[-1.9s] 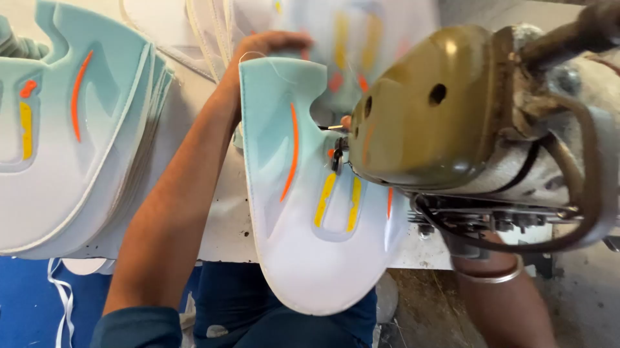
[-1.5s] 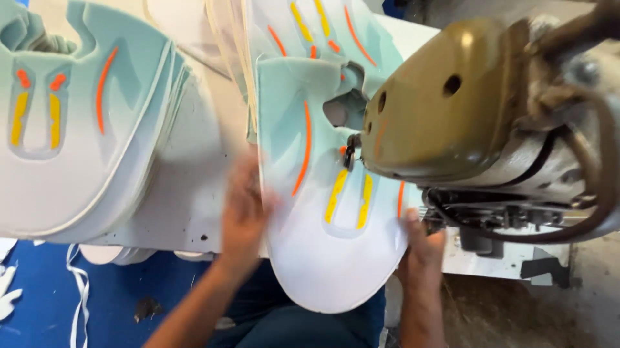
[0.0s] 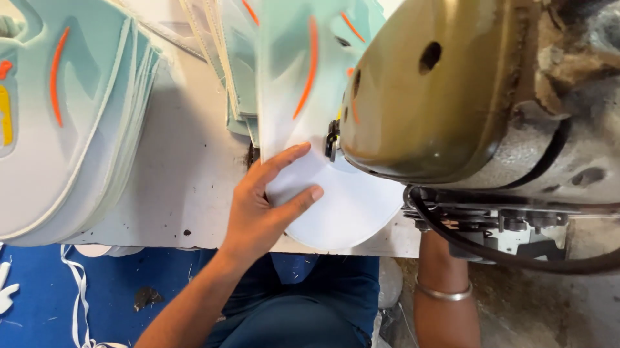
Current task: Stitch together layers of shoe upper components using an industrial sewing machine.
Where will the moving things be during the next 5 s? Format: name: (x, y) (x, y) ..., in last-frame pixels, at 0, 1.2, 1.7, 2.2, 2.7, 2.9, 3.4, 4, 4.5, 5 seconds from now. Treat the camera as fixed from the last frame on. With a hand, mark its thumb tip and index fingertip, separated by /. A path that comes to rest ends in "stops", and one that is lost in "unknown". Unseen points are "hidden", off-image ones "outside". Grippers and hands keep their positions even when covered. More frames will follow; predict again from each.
mint and white shoe upper: (327, 130) (357, 186) (356, 177) (337, 125) (336, 86) (336, 86) (336, 86) (336, 86) (336, 86) (355, 60)
mint and white shoe upper: (15, 116) (15, 116) (15, 116) (15, 116) (15, 116) (14, 88) (3, 224) (349, 232) (342, 193) (352, 184)
metal thread snips: hidden hidden (454, 261) (455, 245) (451, 244) (423, 238) (383, 269) (445, 293) (433, 249) hidden
left hand: (318, 193)/(304, 146) (298, 164)/(327, 121) (309, 186)/(311, 140) (307, 134)/(307, 87) (137, 63)/(82, 21) outside outside (305, 242)/(292, 186) (298, 189)/(286, 134) (261, 44)/(274, 31)
right hand: (420, 199)/(430, 183) (447, 234)/(433, 224) (419, 253)/(422, 229) (419, 232)/(423, 211) (447, 226)/(422, 220) (409, 228)/(396, 224) (361, 263)/(353, 253) (406, 269)/(416, 244) (394, 230)/(404, 205) (484, 200)/(465, 190)

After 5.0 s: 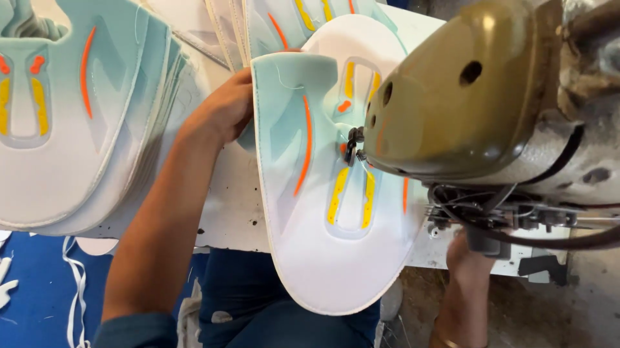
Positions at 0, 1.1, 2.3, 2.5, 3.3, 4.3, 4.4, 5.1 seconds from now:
mint and white shoe upper: (358, 85) (313, 1) stops
mint and white shoe upper: (352, 196) (352, 199) (342, 132) (338, 163) (361, 185) (362, 179) (365, 176) (354, 110)
metal thread snips: hidden (432, 229) hidden hidden hidden (446, 263) (448, 265) (413, 253)
left hand: (274, 68)/(284, 58) (333, 268)/(320, 233) (332, 205)/(321, 158) (309, 190)/(305, 153) (335, 204)/(318, 160) (322, 180)/(323, 132) (325, 173)/(327, 124) (246, 94)/(225, 51)
right hand: (472, 212)/(455, 203) (403, 211)/(400, 208) (420, 199)/(425, 190) (416, 212)/(422, 203) (366, 263)/(363, 255) (409, 254)/(413, 235) (410, 253)/(416, 233) (448, 230)/(432, 231)

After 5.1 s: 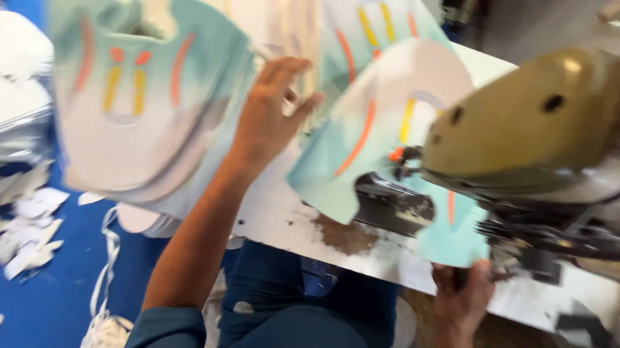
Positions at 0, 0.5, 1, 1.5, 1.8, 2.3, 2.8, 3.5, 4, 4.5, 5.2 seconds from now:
mint and white shoe upper: (407, 130) (414, 109) (414, 109) (414, 109) (414, 109) (426, 96) (443, 68) (391, 58) stops
mint and white shoe upper: (124, 90) (114, 78) (333, 333) (384, 238) (389, 219) (395, 205) (395, 205) (397, 202) (396, 181) (387, 161) (410, 197)
metal thread snips: (440, 281) (419, 272) (438, 286) (466, 308) (471, 279) (428, 193) (398, 133) (479, 247) hidden hidden (425, 302)
left hand: (312, 101)/(302, 62) (102, 67)/(57, 33) (281, 317)/(302, 268) (357, 221)/(356, 172) (362, 208)/(362, 160) (331, 67)/(344, 60) (381, 76)/(395, 54) (373, 263)/(363, 225) (380, 242)/(371, 200) (370, 218)/(369, 173) (388, 234)/(373, 197)
right hand: (482, 263)/(464, 263) (405, 259)/(393, 257) (391, 340)/(411, 304) (428, 280)/(452, 254) (439, 254)/(454, 230) (520, 248)/(499, 239) (473, 213)/(482, 201) (452, 224)/(453, 218) (460, 229)/(456, 217) (452, 241)/(460, 226) (403, 275)/(403, 270)

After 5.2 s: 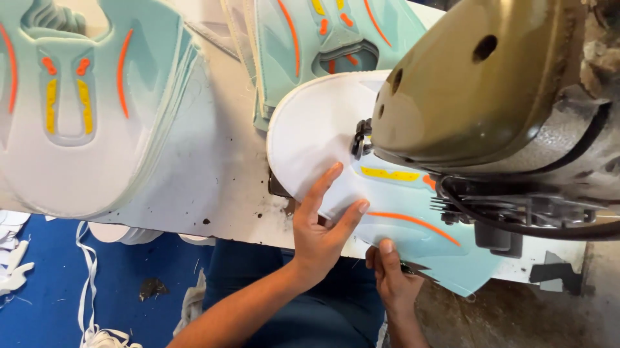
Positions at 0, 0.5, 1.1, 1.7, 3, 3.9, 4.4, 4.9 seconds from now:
mint and white shoe upper: (383, 162) (381, 177) (365, 171) (363, 118) (383, 47) (383, 47) (383, 47) (390, 35)
mint and white shoe upper: (68, 107) (68, 107) (68, 107) (68, 107) (83, 165) (367, 202) (375, 177) (381, 163)
metal thread snips: (409, 268) (429, 265) (453, 263) (461, 233) (388, 280) (462, 249) (460, 216) (462, 207)
left hand: (360, 207)/(341, 169) (328, 165)/(344, 112) (313, 179)/(321, 125) (325, 129)/(333, 72) (2, 214)/(0, 157) (335, 175)/(317, 115) (340, 155)/(323, 99) (296, 29)/(311, 22)
right hand: (385, 244)/(385, 238) (469, 227)/(452, 219) (418, 250)/(424, 230) (426, 219)/(437, 202) (371, 268)/(363, 259) (421, 227)/(439, 197) (431, 195)/(438, 174) (485, 196)/(488, 175)

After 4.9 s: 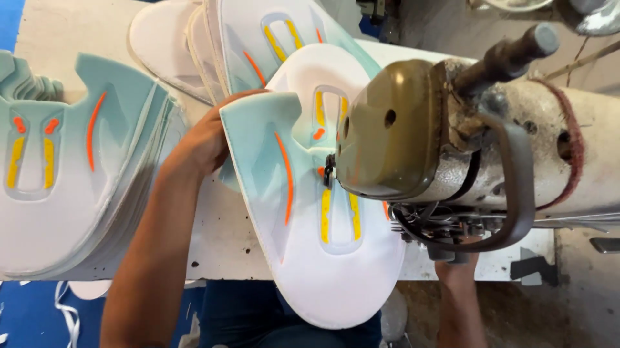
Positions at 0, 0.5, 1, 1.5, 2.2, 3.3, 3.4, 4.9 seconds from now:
mint and white shoe upper: (330, 108) (342, 66) (291, 93) stops
mint and white shoe upper: (340, 215) (340, 215) (338, 203) (338, 204) (315, 176) (355, 212) (346, 217) (325, 154)
metal thread snips: (420, 244) (421, 234) (423, 226) hidden hidden hidden hidden (432, 255)
left hand: (252, 105)/(265, 96) (292, 81)/(297, 57) (302, 260)/(284, 222) (326, 269)/(307, 228) (309, 239)/(297, 195) (311, 229)/(303, 173) (302, 220)/(314, 165) (285, 146)/(279, 117)
right hand: (440, 229)/(442, 208) (429, 205)/(435, 194) (396, 211)/(401, 208) (396, 221)/(394, 208) (399, 221)/(403, 209) (382, 266)/(378, 263) (425, 256)/(417, 245) (410, 247)/(416, 241)

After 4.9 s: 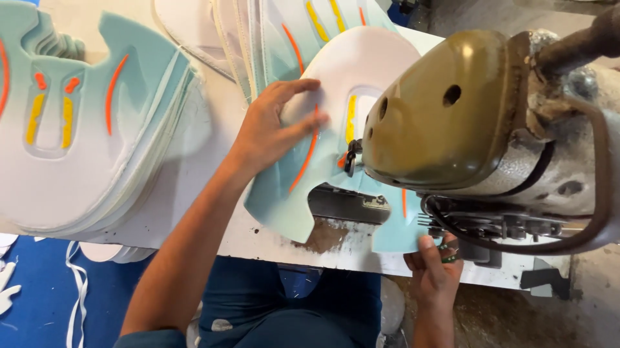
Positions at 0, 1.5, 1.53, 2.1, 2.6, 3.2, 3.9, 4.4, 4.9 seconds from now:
mint and white shoe upper: (356, 130) (367, 105) (367, 105) (367, 105) (367, 105) (367, 105) (409, 68) (316, 35) (298, 42)
mint and white shoe upper: (51, 122) outside outside (346, 327) (365, 254) (361, 209) (376, 207) (376, 207) (369, 206)
metal thread snips: (449, 251) (360, 288) (362, 291) outside (462, 305) (403, 209) (357, 132) hidden hidden
left hand: (317, 116)/(313, 86) outside outside outside/(293, 298) (330, 256)/(320, 191) (263, 147)/(247, 106) (349, 78)/(363, 49) (288, 71)/(276, 39) (359, 281)/(344, 247)
right hand: (427, 240)/(433, 235) (352, 276)/(341, 278) (353, 279)/(342, 281) (393, 335)/(410, 302) (415, 283)/(437, 244) (457, 239)/(446, 227) (476, 205)/(466, 191) (458, 215)/(454, 202) (438, 211)/(439, 197)

